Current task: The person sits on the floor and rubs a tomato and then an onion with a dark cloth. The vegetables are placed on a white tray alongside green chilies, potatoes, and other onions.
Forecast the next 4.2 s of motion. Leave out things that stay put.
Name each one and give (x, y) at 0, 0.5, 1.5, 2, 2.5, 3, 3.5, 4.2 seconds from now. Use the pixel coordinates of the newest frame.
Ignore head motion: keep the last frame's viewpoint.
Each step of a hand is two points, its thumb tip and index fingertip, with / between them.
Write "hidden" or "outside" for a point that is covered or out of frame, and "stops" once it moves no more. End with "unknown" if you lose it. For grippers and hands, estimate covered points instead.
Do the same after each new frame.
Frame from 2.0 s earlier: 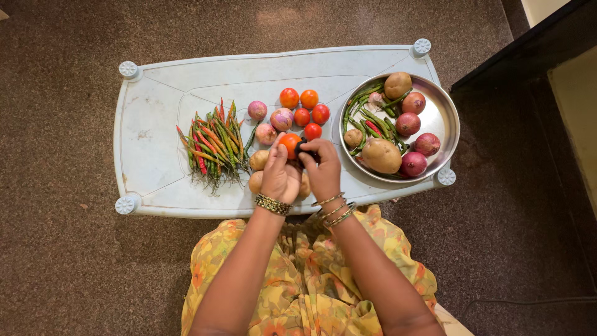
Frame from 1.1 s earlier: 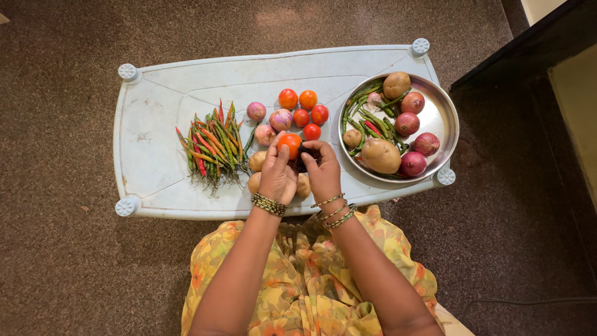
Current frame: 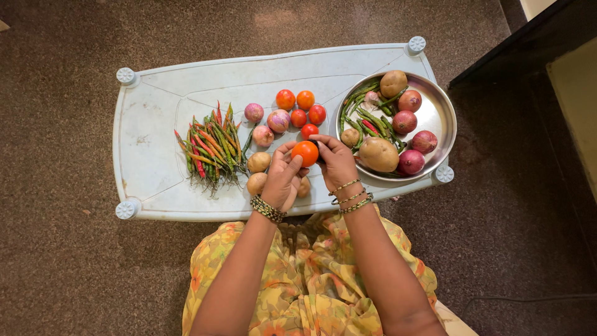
orange-red tomato: (305, 154) (288, 143) (293, 145) (311, 156) (293, 143) (300, 147) (297, 147) (290, 145)
small dark cloth: (318, 152) (295, 151) (305, 157) (319, 144) (299, 148) (315, 155) (312, 158) (301, 154)
left hand: (297, 156)/(295, 142) (281, 146)/(279, 129) (290, 150)/(285, 131) (307, 160)/(300, 137) (289, 147)/(287, 131) (290, 150)/(294, 132) (285, 150)/(289, 131) (283, 146)/(281, 135)
right hand: (320, 142)/(313, 138) (294, 158)/(294, 151) (308, 153)/(309, 146) (324, 141)/(318, 135) (300, 157)/(296, 150) (318, 144)/(312, 138) (315, 149)/(312, 142) (301, 157)/(302, 150)

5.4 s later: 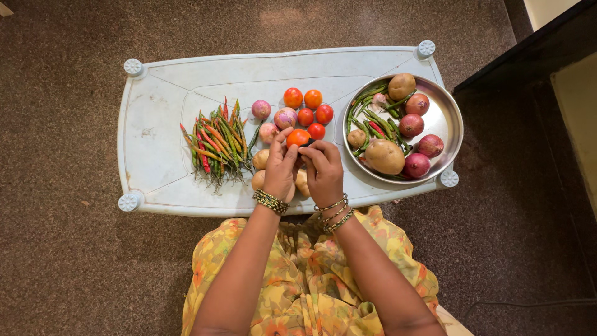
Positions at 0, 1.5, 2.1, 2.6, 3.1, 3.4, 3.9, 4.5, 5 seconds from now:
orange-red tomato: (298, 140) (301, 145) (302, 146) (300, 145) (309, 149) (298, 160) (297, 169) (297, 172) (301, 174)
small dark cloth: (306, 147) (317, 153) (319, 151) (309, 146) (322, 157) (313, 168) stops
left hand: (294, 145)/(291, 130) (290, 146)/(296, 134) (293, 147)/(295, 134) (298, 149)/(297, 134) (300, 152)/(300, 134) (298, 163)/(290, 146) (296, 174)/(289, 156) (296, 176)/(289, 158) (299, 178)/(292, 161)
right hand: (305, 156)/(304, 149) (318, 149)/(318, 141) (321, 148)/(318, 139) (312, 153)/(307, 145) (326, 148)/(321, 144) (314, 162)/(313, 157) stops

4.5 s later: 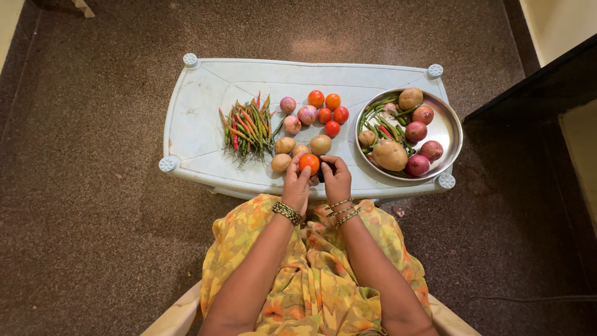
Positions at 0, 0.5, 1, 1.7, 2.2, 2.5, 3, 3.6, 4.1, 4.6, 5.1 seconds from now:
orange-red tomato: (309, 164) (312, 166) (314, 163) (315, 131) (320, 132) (326, 140) (313, 133) (325, 138) (310, 130) (327, 142) (316, 135)
small dark cloth: (323, 170) (325, 167) (327, 160) (320, 126) (334, 140) (335, 135) (320, 133) (335, 137) (319, 145) (334, 135) (327, 142)
left hand: (308, 167)/(303, 152) (310, 169)/(306, 155) (311, 166)/(308, 152) (312, 134)/(313, 123) (311, 131)/(316, 120) (321, 138)/(323, 127) (309, 132)/(310, 124) (327, 141)/(324, 125) (303, 127)/(305, 120) (322, 139)/(325, 128) (309, 130)/(310, 124)
right hand: (323, 164)/(322, 159) (326, 162)/(324, 156) (331, 159)/(330, 150) (318, 135)/(317, 129) (337, 134)/(333, 132) (342, 135)/(339, 131) (321, 137)/(321, 131) (341, 134)/(333, 132) (321, 141)/(322, 135) (336, 137)/(334, 131) (331, 137)/(328, 128)

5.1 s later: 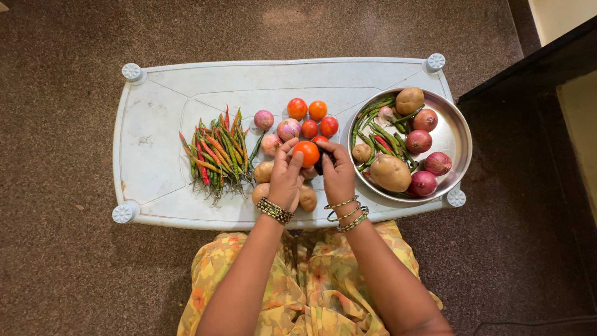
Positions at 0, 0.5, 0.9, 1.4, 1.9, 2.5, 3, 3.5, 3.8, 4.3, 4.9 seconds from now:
orange-red tomato: (306, 154) (307, 155) (316, 160) (295, 150) (315, 163) (298, 151) (317, 163) (297, 151) (300, 151) (317, 162) (300, 151)
small dark cloth: (320, 161) (323, 160) (327, 151) (304, 156) (324, 153) (311, 166) (324, 151) (311, 165) (307, 156) (327, 153) (315, 166)
left hand: (297, 152)/(297, 140) (303, 155)/(303, 142) (313, 161)/(307, 141) (290, 150)/(288, 140) (321, 166)/(315, 147) (294, 152)/(290, 136) (313, 164)/(314, 143) (292, 151)/(290, 139) (298, 152)/(297, 136) (319, 168)/(316, 147) (293, 151)/(293, 137)
right hand: (323, 155)/(319, 144) (326, 156)/(321, 148) (330, 151)/(323, 143) (305, 167)/(301, 158) (328, 151)/(323, 147) (312, 161)/(313, 153) (329, 152)/(325, 145) (313, 162)/(313, 152) (308, 163)/(307, 157) (331, 149)/(323, 146) (316, 158)/(317, 152)

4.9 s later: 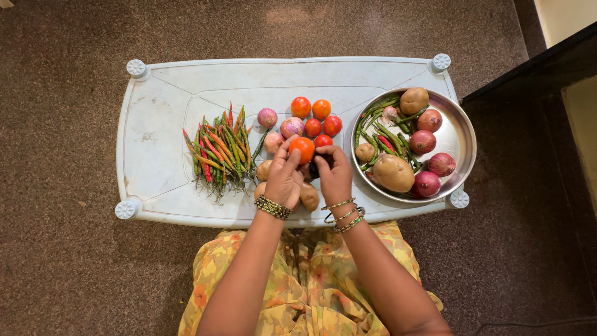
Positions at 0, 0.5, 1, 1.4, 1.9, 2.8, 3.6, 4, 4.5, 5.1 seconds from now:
orange-red tomato: (301, 150) (318, 162) (299, 150) (308, 155) (312, 159) (311, 161) (296, 151) (308, 158) (305, 159) (311, 161)
small dark cloth: (315, 165) (326, 149) (309, 162) (324, 156) (322, 153) (320, 155) (308, 167) (322, 161) (317, 158) (319, 155)
left hand: (294, 150)/(294, 136) (315, 162)/(312, 142) (291, 149)/(290, 138) (305, 156)/(305, 138) (314, 161)/(306, 141) (316, 163)/(313, 145) (289, 152)/(287, 139) (300, 157)/(304, 141) (299, 155)/(299, 147) (310, 161)/(311, 147)
right hand: (317, 157)/(317, 152) (332, 150)/(326, 142) (311, 164)/(310, 155) (326, 153)/(321, 145) (327, 152)/(321, 144) (324, 153)/(321, 149) (309, 164)/(313, 158) (322, 156)/(321, 149) (319, 158)/(315, 151) (322, 154)/(319, 147)

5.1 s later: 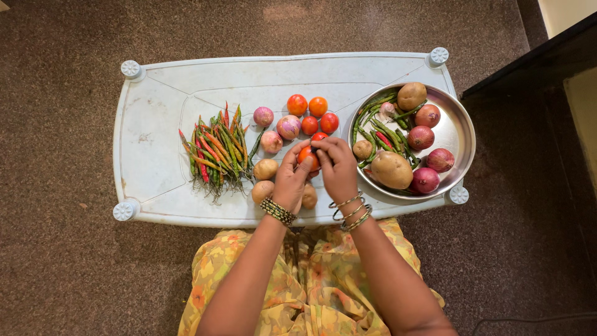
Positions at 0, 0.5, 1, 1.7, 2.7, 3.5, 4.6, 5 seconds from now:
orange-red tomato: (309, 159) (298, 152) (300, 152) (305, 153) (309, 156) (296, 147) (299, 149) (312, 160)
small dark cloth: (317, 152) (312, 161) (308, 150) (322, 160) (322, 152) (303, 157) (305, 151) (319, 151)
left hand: (308, 158)/(309, 145) (289, 152)/(291, 143) (293, 153)/(297, 142) (293, 154)/(298, 139) (304, 156)/(304, 139) (286, 148)/(288, 135) (290, 150)/(294, 136) (312, 162)/(312, 144)
right hand: (320, 151)/(316, 144) (315, 155)/(317, 151) (312, 158)/(310, 151) (322, 152)/(320, 145) (326, 150)/(323, 145) (306, 166)/(304, 159) (305, 167)/(299, 158) (325, 151)/(319, 145)

